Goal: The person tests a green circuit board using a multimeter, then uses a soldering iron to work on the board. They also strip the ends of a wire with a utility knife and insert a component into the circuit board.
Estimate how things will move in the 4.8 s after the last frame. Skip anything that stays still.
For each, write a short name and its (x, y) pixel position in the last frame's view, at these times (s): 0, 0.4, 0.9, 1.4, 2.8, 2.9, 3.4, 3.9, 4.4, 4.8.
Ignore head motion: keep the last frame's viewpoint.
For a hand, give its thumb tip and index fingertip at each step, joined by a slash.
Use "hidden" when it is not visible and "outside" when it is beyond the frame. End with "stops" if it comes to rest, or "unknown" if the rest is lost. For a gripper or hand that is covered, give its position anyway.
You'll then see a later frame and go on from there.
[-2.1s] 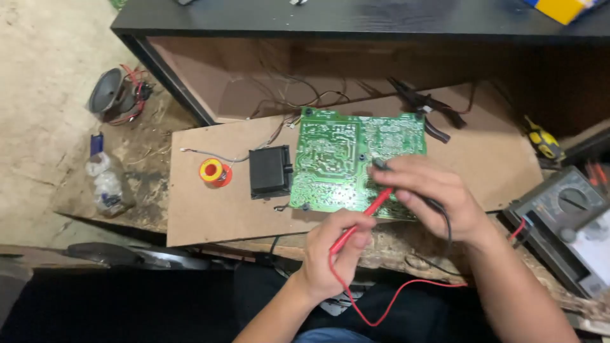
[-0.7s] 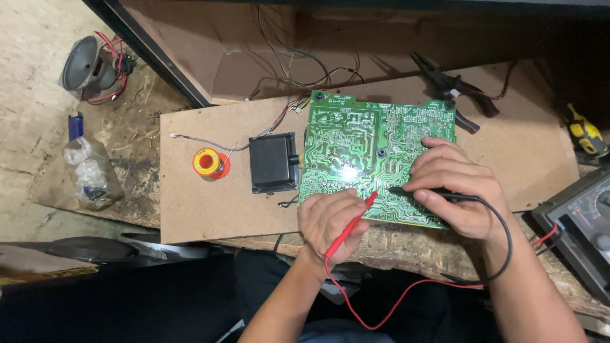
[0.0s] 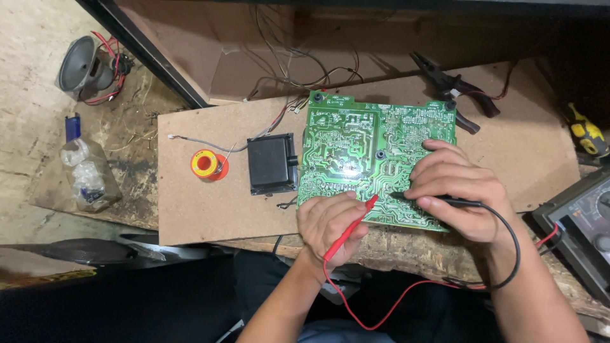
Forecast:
red multimeter probe: (351, 228) (351, 227) (352, 229) (354, 228) (358, 228) (355, 227) (359, 211) (358, 211) stops
black multimeter probe: (434, 199) (437, 200) (437, 196) (432, 187) (444, 187) (451, 187) (439, 190) stops
left hand: (365, 228)/(362, 210) (365, 228)/(362, 209) (368, 230)/(365, 209) (368, 227)/(367, 209) (370, 229)/(366, 211) (370, 223)/(368, 205) (377, 205)/(374, 195) (377, 203)/(374, 197) (375, 204)/(372, 197) (368, 201)/(367, 194)
right hand: (416, 201)/(407, 200) (421, 206)/(411, 201) (421, 196)/(412, 193) (417, 189)/(409, 183) (424, 189)/(414, 180) (432, 192)/(419, 181) (423, 193)/(414, 188) (423, 193)/(411, 188) (421, 195)/(410, 189) (418, 195)/(408, 188)

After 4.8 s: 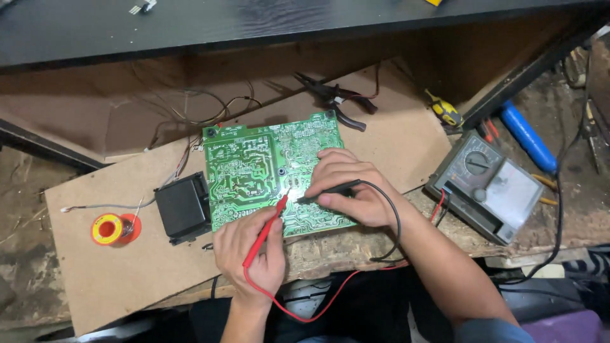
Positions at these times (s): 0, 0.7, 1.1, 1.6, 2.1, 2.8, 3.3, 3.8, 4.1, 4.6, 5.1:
red multimeter probe: (266, 230) (261, 238) (259, 246) stops
left hand: (277, 218)/(275, 211) (278, 227)/(276, 221) (273, 239)/(275, 230) (276, 242)/(278, 235) (277, 241)/(279, 234) (270, 239)/(280, 234) (276, 240)/(278, 235) (274, 242)/(278, 234) (275, 243)/(277, 236) (269, 242)/(277, 235) (274, 241)/(279, 235)
right hand: (314, 200)/(305, 196) (322, 199)/(313, 197) (321, 198)/(314, 196) (321, 197)/(312, 195) (321, 197)/(312, 196) stops

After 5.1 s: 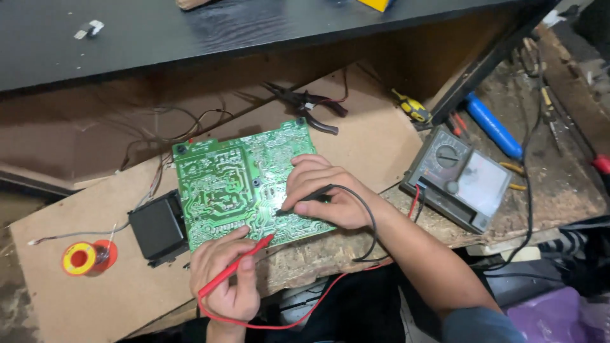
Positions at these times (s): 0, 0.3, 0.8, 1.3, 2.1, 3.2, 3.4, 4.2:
left hand: (247, 255)/(254, 248) (246, 254)/(255, 249) (242, 251)/(246, 239) (243, 249)/(245, 238) (245, 249)/(248, 238) (244, 254)/(251, 242) (246, 254)/(252, 241) (246, 260)/(255, 249)
right hand: (293, 210)/(285, 210) (290, 210)/(283, 212) (296, 215)/(288, 216) (293, 222)/(288, 226) (293, 223)/(288, 227) (297, 210)/(288, 213) stops

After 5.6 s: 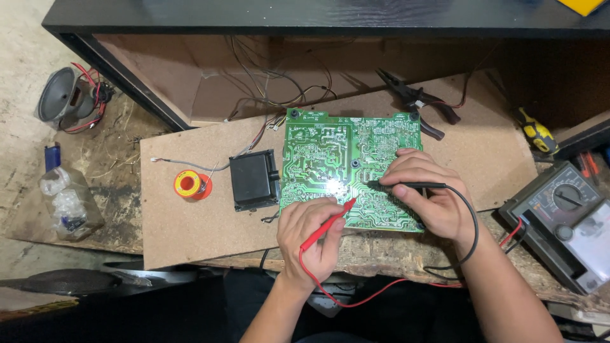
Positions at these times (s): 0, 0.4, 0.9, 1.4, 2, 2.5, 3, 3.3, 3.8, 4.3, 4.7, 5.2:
left hand: (341, 217)/(341, 210) (342, 218)/(342, 211) (341, 218)/(341, 211) (342, 219)/(342, 210) (344, 217)/(344, 209) (344, 211)/(345, 200) (350, 212)/(349, 202) stops

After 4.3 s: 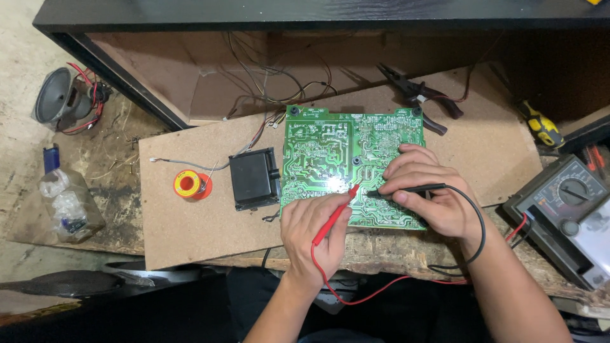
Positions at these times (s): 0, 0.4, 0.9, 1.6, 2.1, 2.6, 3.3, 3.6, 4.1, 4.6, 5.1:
black multimeter probe: (406, 190) (409, 188) (407, 191) (405, 190) (406, 190) (406, 190) (415, 182) (414, 181) (410, 182) (415, 178) (413, 186)
right hand: (392, 192)/(382, 191) (395, 191)/(384, 188) (393, 193)/(383, 191) (393, 193)/(382, 191) (391, 197)/(382, 192) (392, 196)/(382, 192) (397, 184)/(389, 182) (397, 184)/(389, 181) (394, 186)/(387, 179) (398, 181)/(391, 175) (399, 191)/(389, 190)

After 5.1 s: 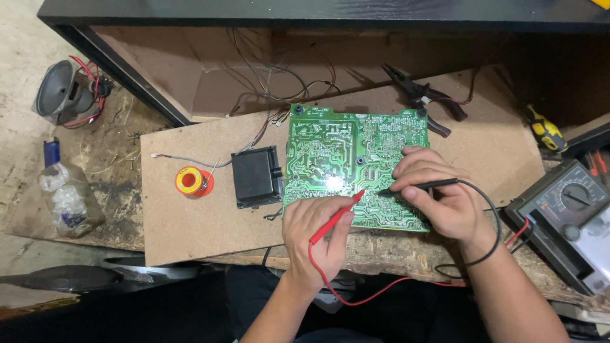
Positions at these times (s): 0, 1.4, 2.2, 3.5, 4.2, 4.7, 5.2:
right hand: (403, 192)/(393, 191) (401, 208)/(391, 206) (399, 199)/(388, 197) (398, 199)/(389, 199) (400, 200)/(389, 197) (396, 199)/(388, 196) (404, 192)/(392, 188)

